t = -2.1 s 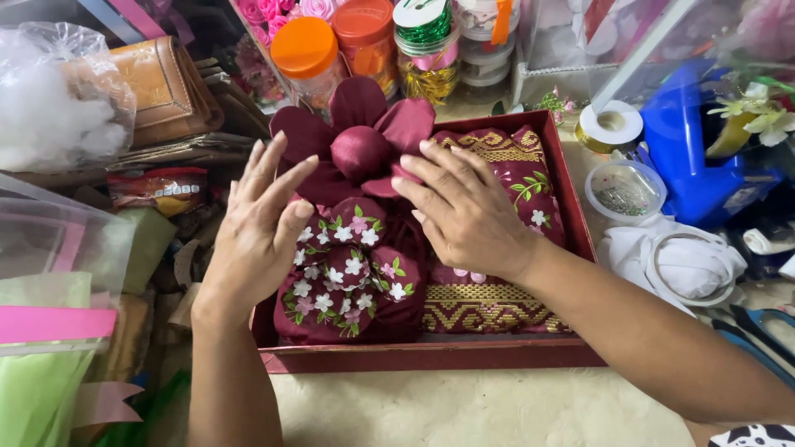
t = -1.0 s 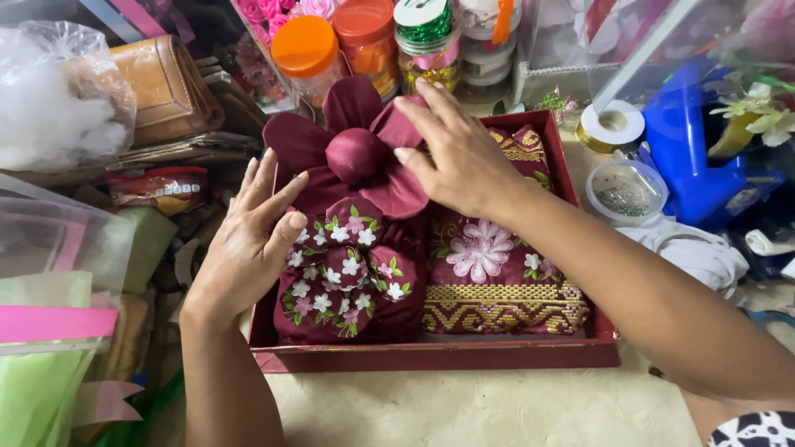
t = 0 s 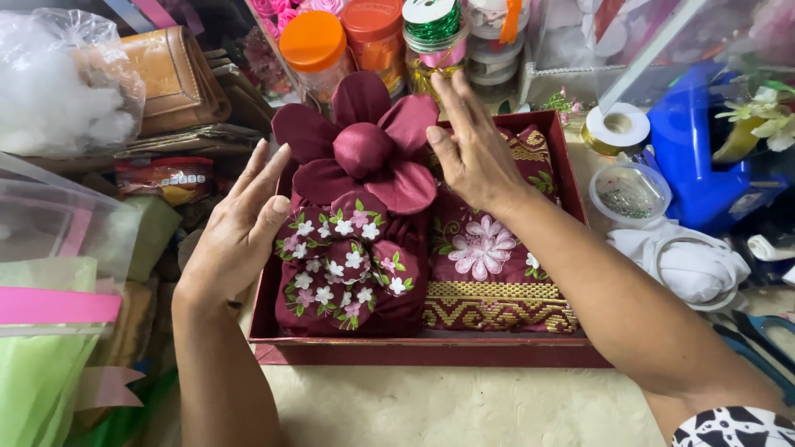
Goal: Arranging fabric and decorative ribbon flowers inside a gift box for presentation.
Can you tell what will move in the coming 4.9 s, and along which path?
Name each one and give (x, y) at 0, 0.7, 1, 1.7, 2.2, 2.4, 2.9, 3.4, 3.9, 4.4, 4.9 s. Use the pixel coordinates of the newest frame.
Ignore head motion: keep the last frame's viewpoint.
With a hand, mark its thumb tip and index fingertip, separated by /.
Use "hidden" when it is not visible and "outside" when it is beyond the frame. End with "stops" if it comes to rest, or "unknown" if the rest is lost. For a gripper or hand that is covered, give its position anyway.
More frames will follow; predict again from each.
left hand: (288, 197)/(288, 149) (267, 243)/(274, 198) (292, 254)/(293, 206) (302, 301)/(289, 200) (305, 290)/(298, 204) (299, 286)/(287, 239) (301, 290)/(296, 209) (341, 291)/(317, 201) (344, 278)/(337, 196) (364, 272)/(335, 188) (353, 273)/(327, 198)
right hand: (434, 129)/(439, 74) (424, 148)/(418, 94) (420, 156)/(407, 106) (357, 315)/(352, 309) (362, 316)/(366, 317) (371, 312)/(379, 316) (375, 319)/(362, 306) (426, 290)/(407, 268) (422, 304)/(403, 267) (426, 320)/(409, 272) (494, 363)/(445, 311)

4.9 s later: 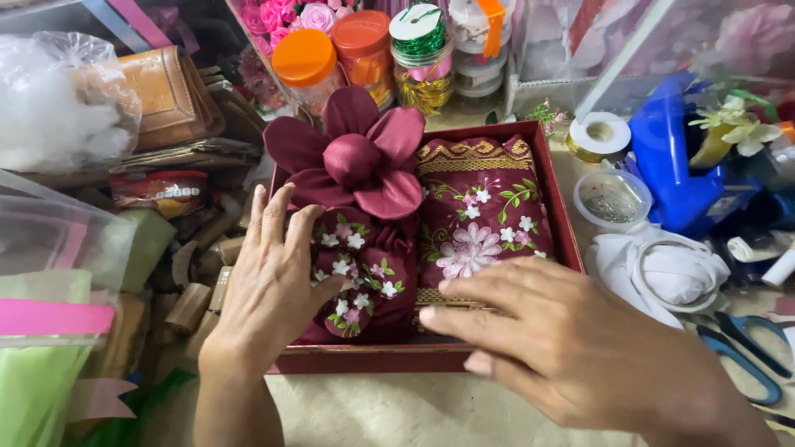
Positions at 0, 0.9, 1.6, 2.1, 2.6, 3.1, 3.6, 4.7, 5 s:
left hand: (342, 281)/(315, 209) (326, 232)/(326, 189) (342, 253)/(338, 223) (340, 250)/(341, 223) (342, 247)/(333, 197) (328, 280)/(341, 213) (315, 276)/(301, 183) (255, 257)/(194, 182) (227, 238)/(172, 169)
right hand: (473, 365)/(425, 315) (484, 295)/(450, 232) (493, 278)/(462, 219) (490, 279)/(455, 218) (482, 274)/(447, 216) (410, 335)/(394, 284) (400, 346)/(374, 291) (473, 293)/(448, 236) (589, 220)/(595, 138)

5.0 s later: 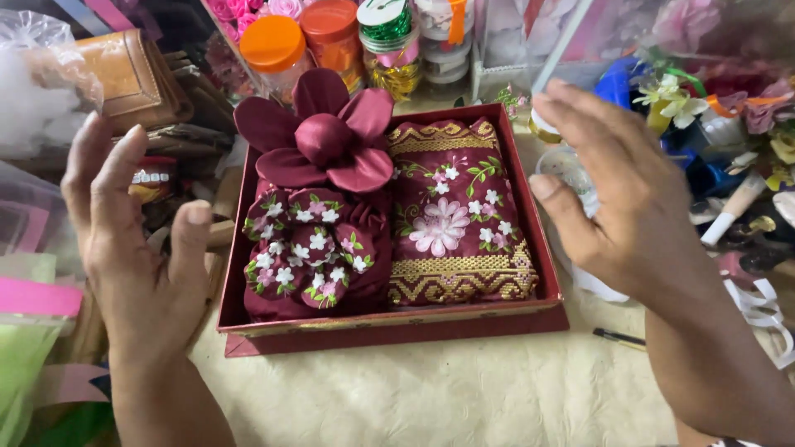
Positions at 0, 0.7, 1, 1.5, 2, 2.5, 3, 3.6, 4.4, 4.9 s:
clear plastic box lid: (671, 40) (671, 40) (671, 40) (671, 40) (671, 40) (671, 40) (671, 40) (671, 40) (671, 40) outside
left hand: (200, 201)/(142, 134) (235, 271)/(225, 231) (248, 281)/(225, 227) (494, 354)/(480, 271) (481, 351)/(483, 285) (481, 344)/(482, 285) (500, 337)/(491, 280) (613, 154)/(552, 126) (639, 97)/(568, 93) (643, 53)/(628, 72)
right hand: (540, 178)/(541, 101) (474, 259)/(461, 209) (458, 251)/(449, 207) (416, 177)/(414, 147) (418, 181)/(410, 145) (416, 183)/(409, 149) (509, 221)/(497, 172) (589, 178)/(602, 132) (627, 158)/(665, 107) (640, 134)/(666, 104)

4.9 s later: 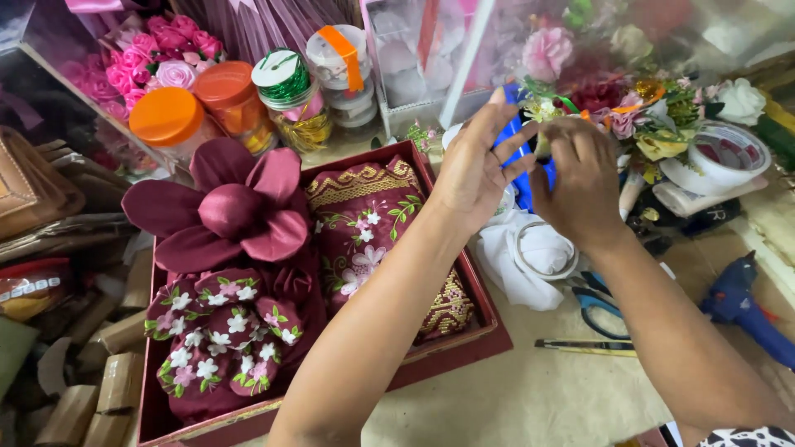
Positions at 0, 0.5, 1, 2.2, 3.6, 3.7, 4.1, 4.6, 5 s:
red artificial rose bouquet: (596, 87) (596, 87) (596, 87) (596, 87) (601, 58) (603, 67) (613, 70) (589, 119) (449, 256)
clear plastic box lid: (581, 52) (572, 45) (568, 45) (569, 46) (606, 22) (605, 25) (599, 28) (599, 41) (592, 62)
left hand: (500, 96)/(503, 105) (496, 67)/(512, 77) (489, 55)/(512, 74) (516, 50)/(525, 68) (594, 73)/(577, 60) (610, 79)/(566, 92) (615, 105)/(596, 67) (571, 158)/(566, 150) (423, 275)/(416, 270)
right hand: (527, 158)/(542, 128) (573, 123)/(583, 89) (545, 122)/(563, 85) (525, 135)/(561, 90) (672, 37)/(644, 30) (679, 34)/(648, 25) (687, 23)/(653, 17) (713, 16)/(678, 9) (673, 69)/(647, 59)

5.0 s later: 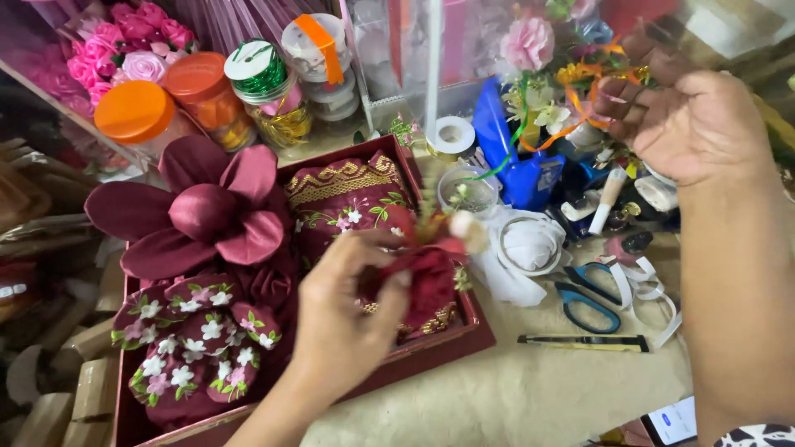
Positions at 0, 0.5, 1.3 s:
red artificial rose bouquet: (425, 258) (357, 261) (335, 279)
clear plastic box lid: (571, 56) (557, 73) (555, 87)
left hand: (401, 276)/(393, 272) (326, 268)/(323, 267) (482, 278)/(365, 169)
right hand: (656, 61)/(630, 50) (632, 75)/(624, 82) (631, 92)/(605, 107)

